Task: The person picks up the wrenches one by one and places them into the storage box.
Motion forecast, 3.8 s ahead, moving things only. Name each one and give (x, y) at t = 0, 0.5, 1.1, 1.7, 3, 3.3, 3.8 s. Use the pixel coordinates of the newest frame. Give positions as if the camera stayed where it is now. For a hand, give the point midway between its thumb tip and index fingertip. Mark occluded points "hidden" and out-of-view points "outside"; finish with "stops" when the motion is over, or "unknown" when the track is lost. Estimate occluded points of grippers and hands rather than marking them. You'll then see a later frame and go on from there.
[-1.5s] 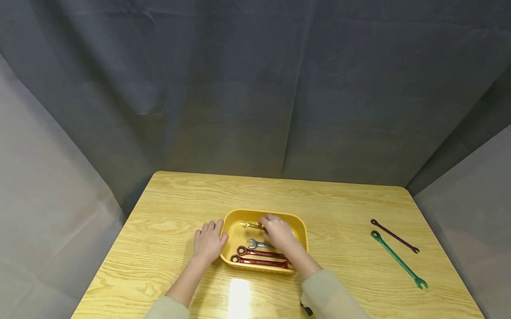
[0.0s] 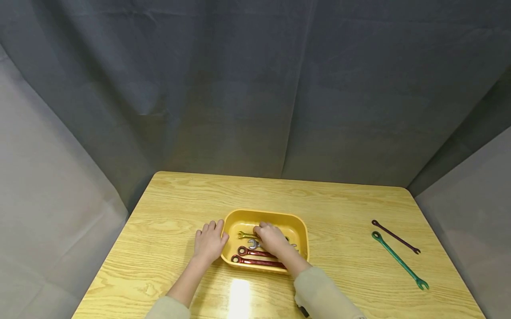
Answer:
right hand: (264, 234) (264, 235) (265, 235) (264, 236) (272, 229) (280, 226) (295, 220)

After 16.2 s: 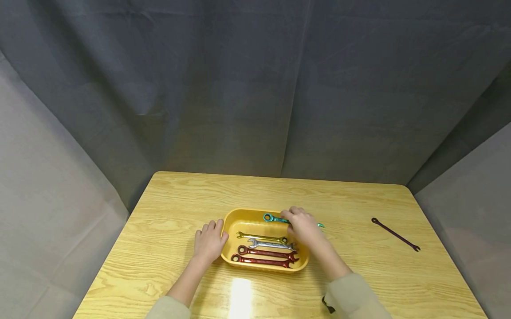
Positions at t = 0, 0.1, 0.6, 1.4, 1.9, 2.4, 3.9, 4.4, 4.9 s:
green wrench: (295, 222) (292, 222) (284, 223) (274, 226) (273, 228) (273, 229) (272, 232) stops
right hand: (292, 220) (290, 220) (283, 220) (272, 224) stops

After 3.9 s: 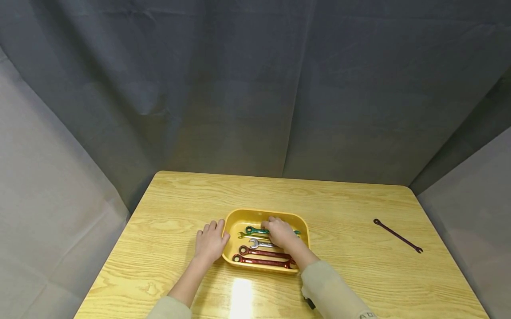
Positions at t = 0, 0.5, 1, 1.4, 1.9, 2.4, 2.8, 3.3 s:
right hand: (273, 229) (273, 229) (272, 228) (269, 228) (271, 225) (280, 221) (289, 215) (304, 210)

